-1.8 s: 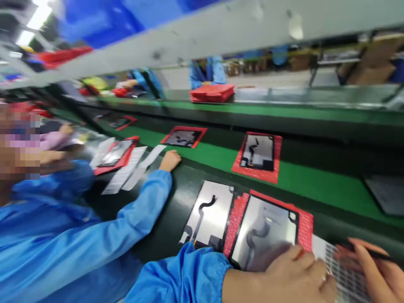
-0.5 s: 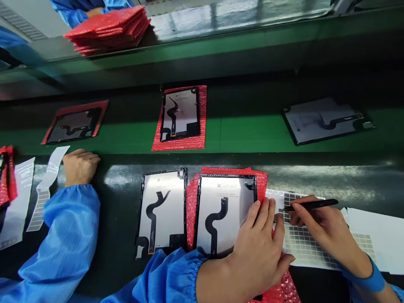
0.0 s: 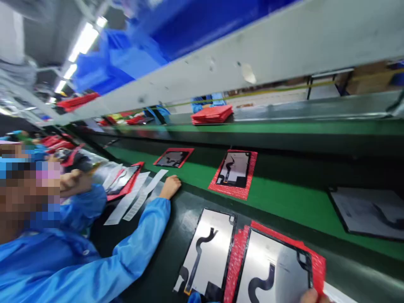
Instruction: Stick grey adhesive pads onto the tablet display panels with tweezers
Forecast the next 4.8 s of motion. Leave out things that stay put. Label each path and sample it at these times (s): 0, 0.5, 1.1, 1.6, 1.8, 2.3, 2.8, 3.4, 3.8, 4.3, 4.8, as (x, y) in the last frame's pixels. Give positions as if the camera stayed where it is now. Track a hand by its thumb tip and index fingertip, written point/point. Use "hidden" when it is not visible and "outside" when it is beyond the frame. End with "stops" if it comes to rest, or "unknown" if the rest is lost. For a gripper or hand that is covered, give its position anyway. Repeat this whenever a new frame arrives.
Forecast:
black tweezers: outside outside outside (360, 300) (357, 299) (355, 296) outside outside outside outside outside
left hand: (296, 301)/(314, 294) outside outside outside outside outside outside outside/(313, 298) outside/(314, 299) outside/(316, 300) outside

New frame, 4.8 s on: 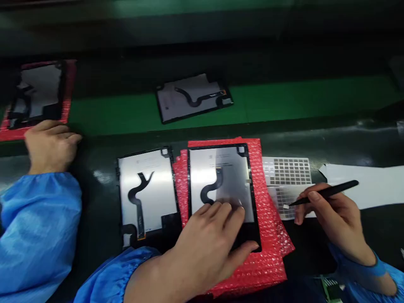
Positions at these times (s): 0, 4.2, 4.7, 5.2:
black tweezers: (324, 193) hidden hidden (357, 161)
tablet display panel with black ribbon cable: (193, 96) hidden (142, 135) (229, 203)

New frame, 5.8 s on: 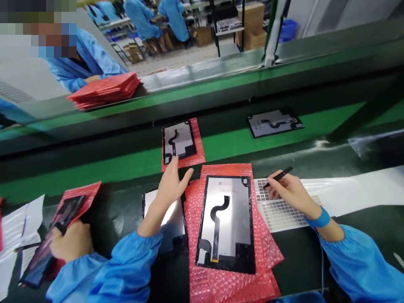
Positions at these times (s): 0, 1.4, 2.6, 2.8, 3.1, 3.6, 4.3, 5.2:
black tweezers: (278, 177) (267, 191) (267, 190) (267, 190) (266, 190) (267, 190) (288, 196) (285, 193)
right hand: (266, 182)/(269, 182) (258, 191)/(259, 198) (258, 191)/(258, 198) (258, 191)/(258, 199) (257, 191)/(258, 199) (259, 191)/(259, 197) (277, 198)/(277, 201) (272, 196)/(274, 200)

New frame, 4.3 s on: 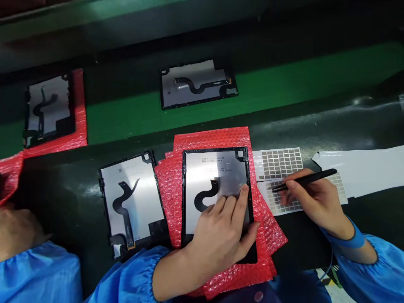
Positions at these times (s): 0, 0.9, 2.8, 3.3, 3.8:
black tweezers: (306, 179) (297, 174) (205, 182) (199, 181) (281, 178)
right hand: (288, 182)/(285, 184) (279, 176)/(278, 179) (189, 185)/(199, 189) (180, 181)/(196, 185) (269, 173)/(271, 176)

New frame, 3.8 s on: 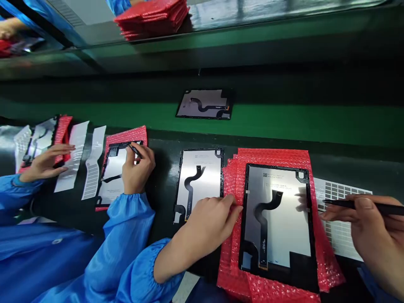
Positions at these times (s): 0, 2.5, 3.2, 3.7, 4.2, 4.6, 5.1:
black tweezers: (366, 206) hidden (359, 215) (377, 250) (367, 203) (360, 201) (371, 198)
tablet display panel with black ribbon cable: (206, 104) hidden hidden (182, 96) (260, 215) (264, 214) (264, 214)

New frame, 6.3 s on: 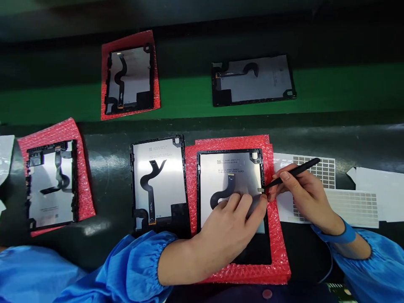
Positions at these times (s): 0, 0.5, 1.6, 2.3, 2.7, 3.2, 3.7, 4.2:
black tweezers: (292, 173) (292, 172) (328, 212) (331, 209) (328, 211) (328, 211) (333, 206) (223, 171)
left hand: (243, 216)/(262, 196) (245, 216)/(262, 194) (256, 210)/(261, 186) (255, 212)/(264, 186) (255, 213)/(263, 187) (255, 213)/(264, 187) (250, 222)/(265, 194) (222, 231)/(216, 189)
right hand: (281, 173)/(273, 179) (281, 173)/(274, 181) (311, 212)/(304, 212) (314, 207)/(305, 212) (311, 210)/(305, 212) (309, 209)/(304, 211) (326, 203)/(315, 212) (208, 174)/(215, 179)

